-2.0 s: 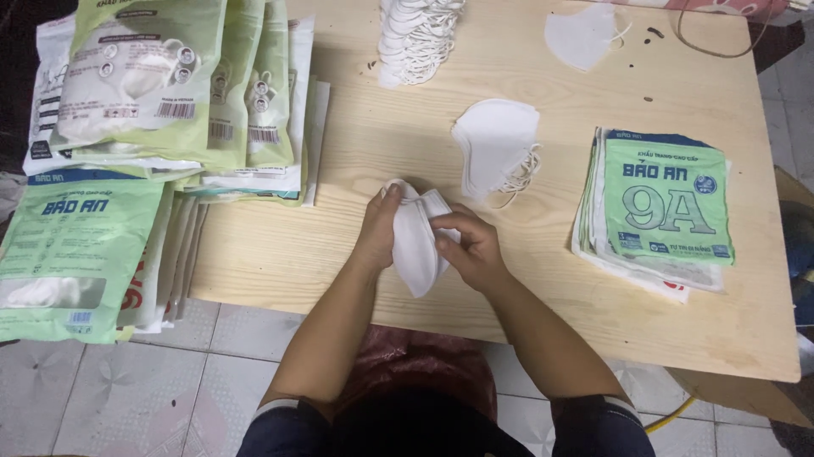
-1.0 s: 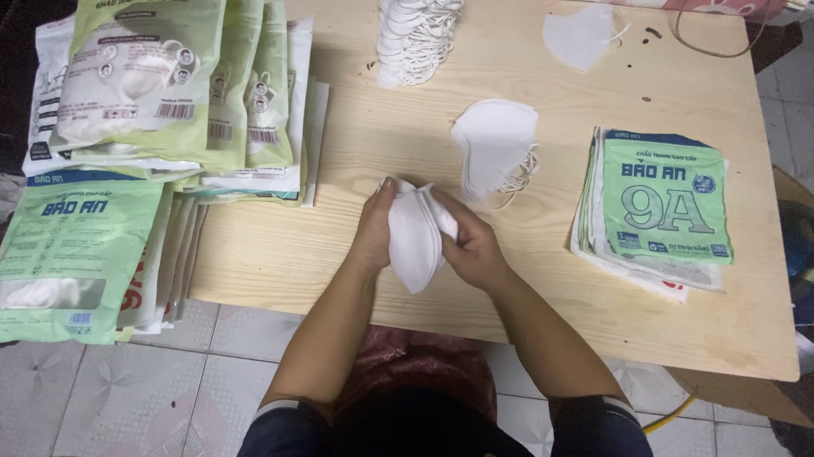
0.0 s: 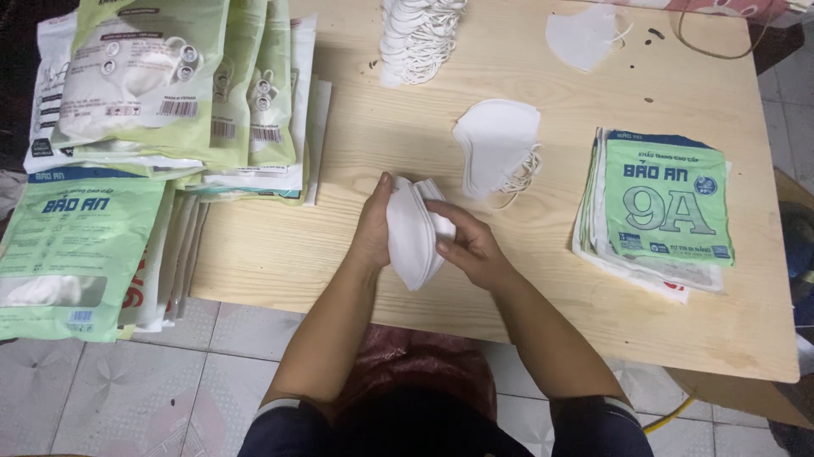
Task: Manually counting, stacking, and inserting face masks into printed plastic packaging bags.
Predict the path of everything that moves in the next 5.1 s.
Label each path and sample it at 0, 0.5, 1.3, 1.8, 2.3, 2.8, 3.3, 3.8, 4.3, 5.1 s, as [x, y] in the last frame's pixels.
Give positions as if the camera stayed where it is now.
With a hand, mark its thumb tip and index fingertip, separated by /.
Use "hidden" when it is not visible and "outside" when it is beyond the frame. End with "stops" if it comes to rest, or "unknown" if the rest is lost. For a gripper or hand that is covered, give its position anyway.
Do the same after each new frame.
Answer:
stack of folded white masks: [417, 232] [416, 231] [422, 219] [421, 201] [410, 194] [410, 198] [410, 198] [450, 165] [534, 212] [462, 289]
green Bao An 9A bag: [665, 199] [665, 199] [665, 199] [665, 199] [665, 199] [676, 192] [735, 157] [395, 232] [373, 239] [361, 250]
left hand: [390, 174]/[412, 188] [390, 174]/[414, 184] [399, 178]/[396, 176] [407, 187]/[362, 160] [621, 246]/[622, 230] [614, 250]/[612, 253] [624, 172]/[630, 160] [294, 232]/[298, 219] [421, 281]/[410, 254] [404, 268]/[403, 259]
right hand: [434, 242]/[426, 203] [443, 229]/[435, 189] [436, 227]/[432, 202] [448, 206]/[449, 188] [443, 196]/[442, 174] [444, 196]/[440, 176] [442, 198]/[444, 174] [478, 180]/[494, 160] [563, 245]/[574, 225] [499, 300]/[496, 271]

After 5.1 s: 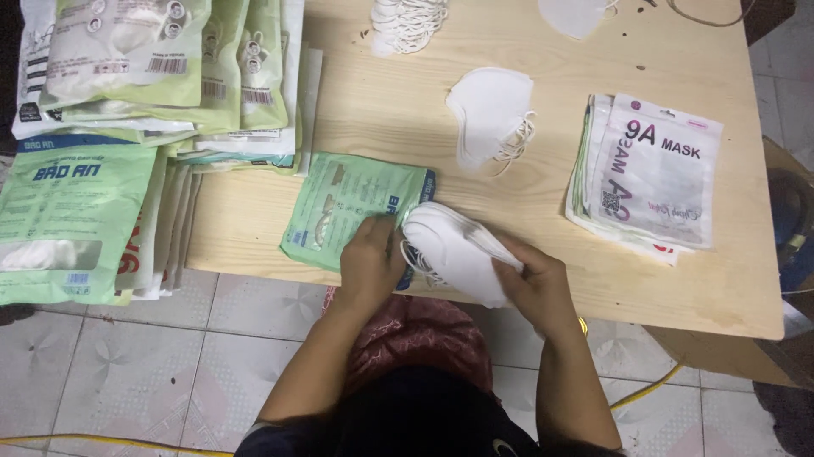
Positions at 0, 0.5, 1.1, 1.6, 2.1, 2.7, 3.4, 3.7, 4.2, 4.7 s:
green Bao An 9A bag: [356, 213] [369, 212] [378, 213] [399, 221] [415, 222] [412, 228] [458, 260] [444, 283] [451, 241] [427, 237]
left hand: [399, 232]/[399, 224] [409, 239]/[408, 223] [417, 243]/[416, 225] [431, 254]/[433, 236] [457, 280]/[451, 249] [434, 292]/[451, 264] [412, 291]/[430, 263] [393, 260]/[397, 281] [392, 266]/[399, 262] [385, 321]/[370, 276]
right hand: [494, 260]/[491, 232] [491, 264]/[487, 234] [457, 250]/[459, 232] [452, 260]/[441, 259] [453, 253]/[451, 242] [471, 235]/[460, 216] [505, 283]/[550, 208] [493, 264]/[487, 260] [492, 208]/[484, 221] [469, 207]/[457, 204]

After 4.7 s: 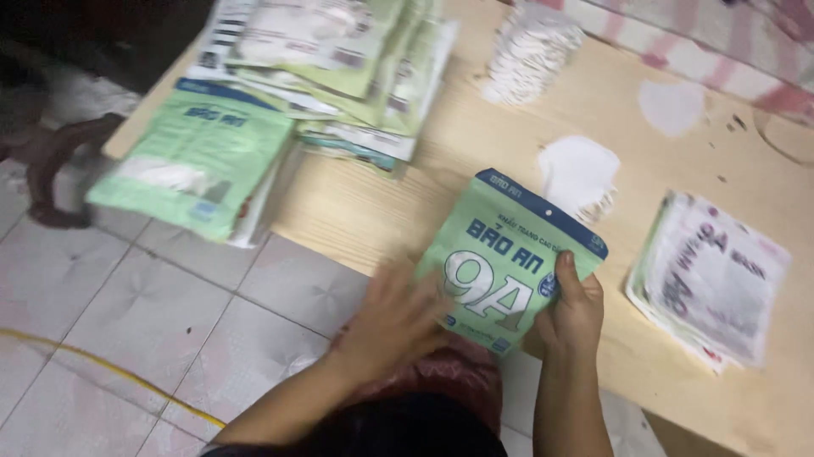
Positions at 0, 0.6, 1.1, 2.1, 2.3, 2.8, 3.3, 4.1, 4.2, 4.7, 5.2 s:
green Bao An 9A bag: [506, 263] [227, 208] [201, 158] [193, 156] stops
white face mask: [670, 107] [670, 107] [670, 107] [670, 107] [670, 107] [670, 107] [681, 95] [599, 126] [537, 186] [504, 219] [506, 220]
white face mask: [577, 174] [577, 174] [577, 174] [577, 174] [577, 174] [577, 174] [577, 174] [577, 174] [577, 174] [565, 166] [557, 187]
left hand: [446, 327]/[450, 280] [197, 280]/[213, 260] [152, 215]/[180, 171] [455, 271]/[457, 233] [508, 234]/[512, 212] [506, 191]/[509, 182] [508, 194]/[515, 187] [487, 161]/[501, 162] [485, 159]/[508, 160] [484, 188]/[494, 180] [500, 183]/[510, 175]
right hand: [566, 245]/[551, 241] [430, 239]/[406, 229] [439, 262]/[423, 257] [580, 208]/[583, 201] [592, 188]/[602, 177] [620, 139]/[634, 129] [642, 124]/[682, 106] [633, 167]/[631, 164] [580, 195]/[576, 188] [588, 148]/[601, 139] [567, 187]/[600, 162]

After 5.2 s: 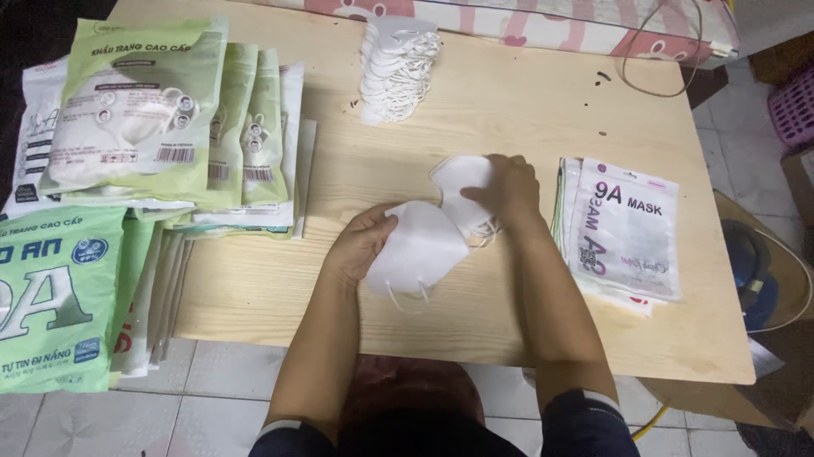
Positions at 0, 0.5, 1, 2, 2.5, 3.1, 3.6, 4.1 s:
white face mask: [463, 189] [485, 168] [423, 239] [418, 239] [416, 243] [415, 243] [412, 241] hidden
white face mask: hidden hidden [470, 178] [470, 178] [470, 178] [465, 181] [480, 185] [421, 224]
left hand: [398, 213]/[408, 201] [397, 212]/[406, 205] [387, 212]/[399, 210] [395, 208]/[409, 204] [387, 215]/[399, 216] [391, 211]/[402, 217] [390, 208]/[401, 206] [382, 204]/[394, 200]
right hand: [468, 190]/[491, 157] [528, 169]/[529, 168] [449, 208]/[451, 202] [450, 205]/[448, 203] [475, 188]/[506, 153] [474, 192]/[496, 177] [500, 185]/[522, 155] [443, 212]/[457, 176]

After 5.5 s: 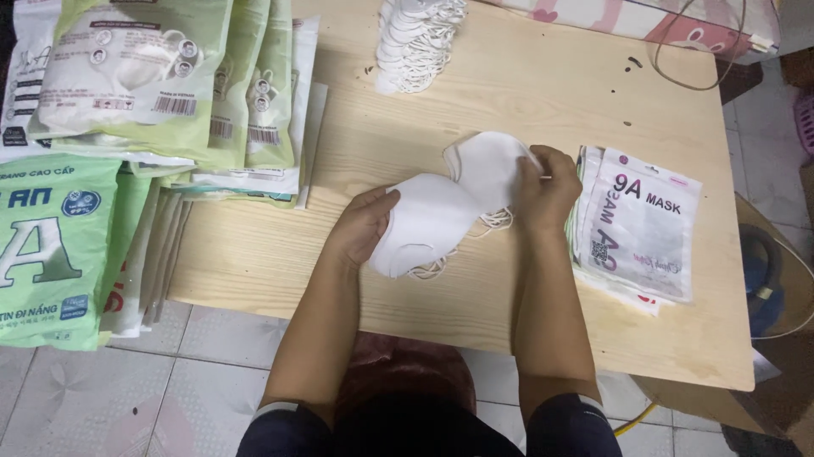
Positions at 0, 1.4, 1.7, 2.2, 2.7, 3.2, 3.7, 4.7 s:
white face mask: [492, 168] [422, 220] [424, 221] [424, 223] [417, 229] hidden hidden hidden
white face mask: hidden [488, 164] [488, 164] [488, 164] [502, 169] [432, 224] [429, 225] [422, 225]
white face mask: hidden hidden hidden hidden hidden [482, 161] [482, 161] [502, 168]
left hand: [397, 192]/[400, 204] [400, 182]/[415, 182] [399, 185]/[411, 181] [398, 187]/[411, 185] [399, 186]/[411, 188] [406, 186]/[421, 188] [404, 189]/[417, 189] [401, 187]/[413, 189]
right hand: [523, 159]/[531, 151] [465, 187]/[466, 181] [487, 171]/[491, 168] [498, 176]/[532, 146] [531, 162]/[539, 163] [457, 194]/[462, 191] [493, 165]/[498, 160] [541, 160]/[544, 160]

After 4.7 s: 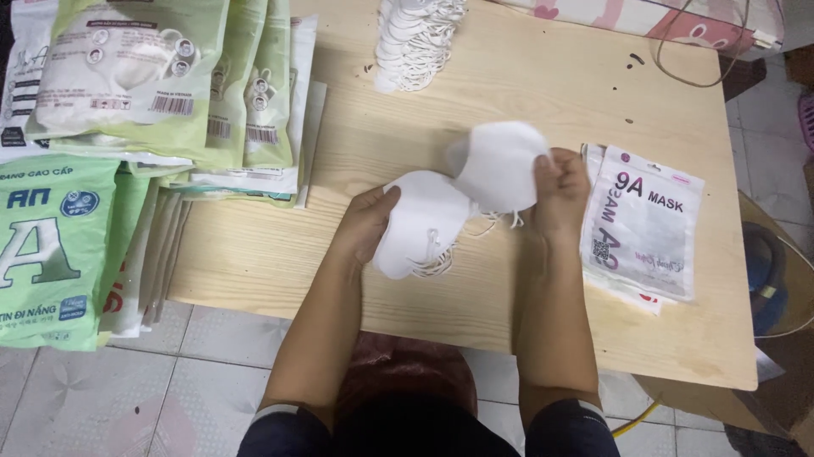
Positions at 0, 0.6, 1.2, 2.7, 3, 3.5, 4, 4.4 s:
white face mask: [501, 165] [428, 215] [423, 219] [424, 222] [422, 221] [424, 222] [423, 220] hidden
white face mask: hidden [479, 158] [479, 158] [479, 158] [479, 162] [485, 165] [553, 145] [435, 218]
right hand: [541, 157]/[543, 157] [470, 182]/[467, 180] [489, 164]/[493, 158] [490, 166]/[514, 145] [499, 163]/[511, 139] [503, 166]/[508, 153] [577, 152]/[589, 155] [478, 188]/[483, 185]

